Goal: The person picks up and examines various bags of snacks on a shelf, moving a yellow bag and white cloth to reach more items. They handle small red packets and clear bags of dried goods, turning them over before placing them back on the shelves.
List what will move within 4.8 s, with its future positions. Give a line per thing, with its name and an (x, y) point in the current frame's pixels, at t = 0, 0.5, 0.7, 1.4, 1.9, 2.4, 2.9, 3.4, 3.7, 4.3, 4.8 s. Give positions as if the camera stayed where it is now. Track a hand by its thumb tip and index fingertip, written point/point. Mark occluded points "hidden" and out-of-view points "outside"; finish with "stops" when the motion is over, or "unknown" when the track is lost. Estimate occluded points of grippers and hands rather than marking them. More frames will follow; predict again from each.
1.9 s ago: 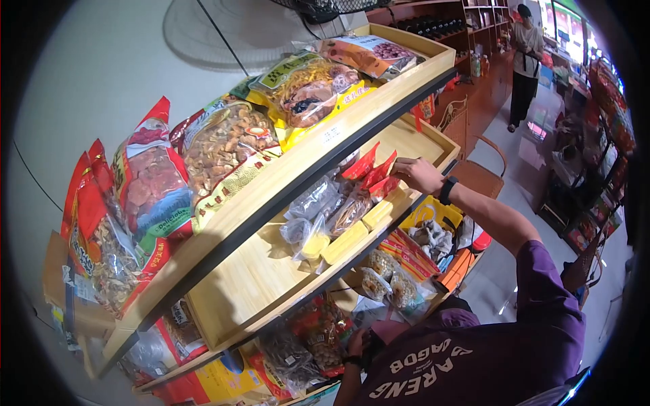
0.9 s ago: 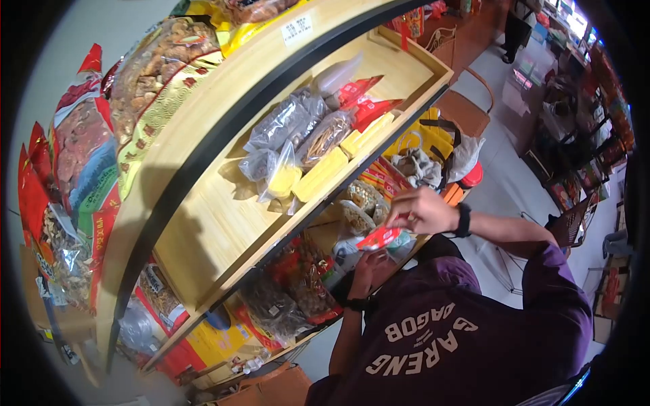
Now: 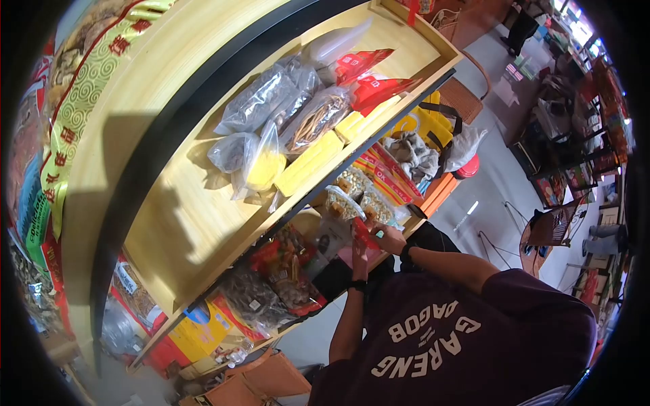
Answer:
small red snack packet: (377, 92) (377, 92) (377, 92) (377, 92) (373, 90) (366, 77) (430, 75) (424, 239) (417, 281) (360, 257) (351, 246)
left hand: (361, 239)/(358, 229) (362, 237)/(357, 229) (360, 239)/(358, 234) (383, 242)/(396, 241) (424, 239)/(420, 233) (415, 228)/(413, 223) (416, 213)/(415, 210) (390, 248)/(397, 239) (385, 274)/(394, 267) (370, 278)/(365, 272) (350, 247)/(347, 241)
right hand: (369, 238)/(372, 235) (379, 240)/(377, 231) (398, 239)/(396, 232) (428, 200)/(426, 207) (427, 94)/(420, 75) (408, 56)/(398, 54) (482, 60)/(475, 52) (452, 239)/(445, 234) (445, 273)/(445, 265) (365, 274)/(371, 272) (348, 243)/(359, 240)

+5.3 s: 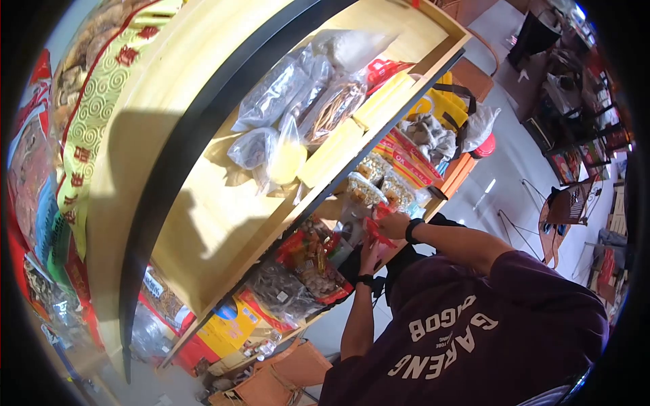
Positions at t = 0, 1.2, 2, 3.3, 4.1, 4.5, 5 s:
clear bag of white goods: (351, 49) (349, 48) (465, 29) (359, 253) (348, 251) stops
left hand: (377, 238)/(371, 230) (380, 248)/(379, 243) (378, 251)/(376, 249) (355, 265)/(352, 262) (345, 261)/(341, 261) (348, 262)/(342, 262) (349, 258)/(344, 260)
right hand: (377, 231)/(384, 231) (392, 56)/(385, 48) (485, 7)/(486, 5) (414, 220)/(408, 213) (427, 199)/(423, 196) (423, 187)/(418, 183) (423, 82)/(419, 66)

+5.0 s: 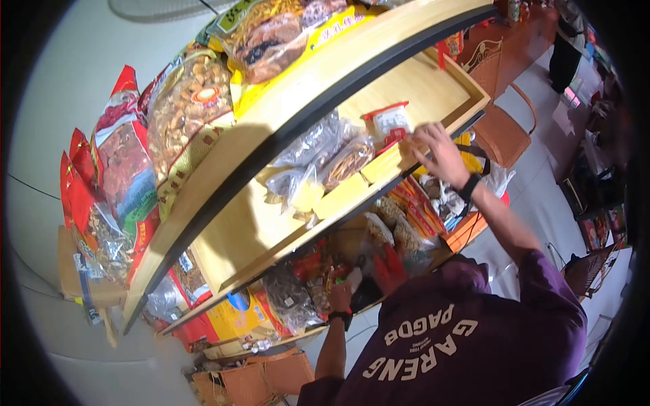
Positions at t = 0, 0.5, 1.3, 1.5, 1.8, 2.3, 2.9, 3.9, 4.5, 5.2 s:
small red snack packet: (390, 124) (390, 125) (390, 124) (408, 116) (426, 102) (406, 210) (376, 272) (369, 241) stops
clear bag of white goods: (352, 279) (341, 258) (340, 248) stops
left hand: (351, 284)/(347, 284) (335, 260)/(333, 261) (336, 248)/(330, 245) (360, 260)/(358, 255) (391, 255)/(390, 247) (412, 248)/(410, 231) (367, 284)/(366, 273) (367, 298)/(370, 298) (322, 247)/(318, 243) (301, 188)/(290, 175)
right hand: (416, 151)/(415, 136) (406, 143)/(403, 137) (412, 133)/(411, 126) (419, 96)/(418, 96) (436, 80)/(435, 77) (419, 196)/(416, 192) (374, 268)/(375, 265) (373, 242)/(374, 238) (403, 244)/(403, 242) (405, 243)/(402, 242)

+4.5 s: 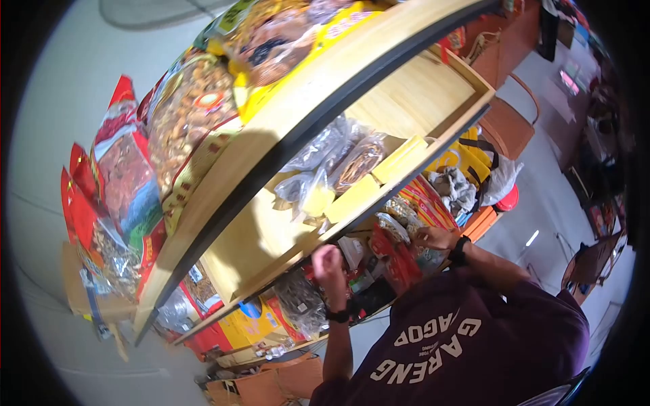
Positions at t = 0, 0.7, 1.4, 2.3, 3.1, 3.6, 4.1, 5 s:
clear bag of dark dried goods: (294, 188) (303, 186) (298, 194) (273, 208) (364, 303) (387, 303) (362, 283) (385, 270)
left hand: (336, 251)/(331, 248) (312, 193)/(299, 179) (301, 204)/(283, 190) (250, 224)/(246, 221) (347, 316)/(349, 308) (380, 317)/(372, 313) (363, 290)/(352, 290) (395, 274)/(384, 265)
right hand: (416, 244)/(415, 241) (418, 242)/(415, 242) (414, 254)/(413, 251) (414, 252)/(413, 248) (385, 300)/(370, 287) (403, 297)/(394, 287) (421, 260)/(420, 255) (436, 244)/(435, 242)

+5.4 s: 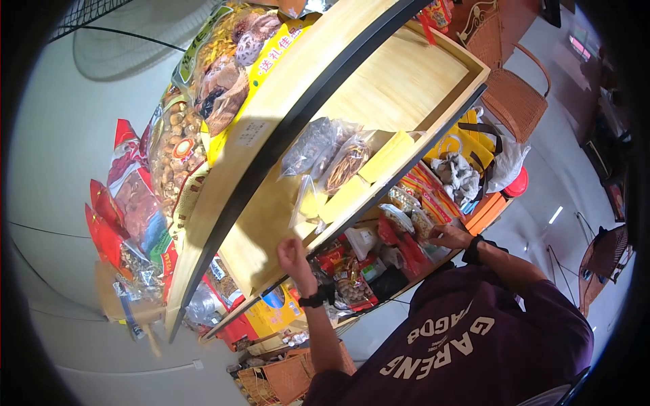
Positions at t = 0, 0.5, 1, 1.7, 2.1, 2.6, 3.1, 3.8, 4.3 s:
clear bag of yellow slices: (310, 203) (310, 202) (306, 202) (308, 205) (308, 205) (298, 238) (353, 282) (366, 274) (366, 272)
left hand: (296, 239)/(291, 239) (302, 206)/(297, 204) (296, 215)/(291, 214) (293, 231)/(292, 227) (279, 224)/(278, 222) (261, 257)/(262, 254) (331, 299)/(330, 297) (348, 287)/(348, 285) (349, 284)/(348, 283)
right hand: (429, 243)/(429, 239) (429, 236)/(429, 237) (417, 238)/(417, 236) (305, 187)/(304, 177) (311, 181)/(314, 176) (291, 216)/(293, 211) (361, 272)/(360, 268) (363, 264)/(365, 261) (368, 259)/(370, 255)

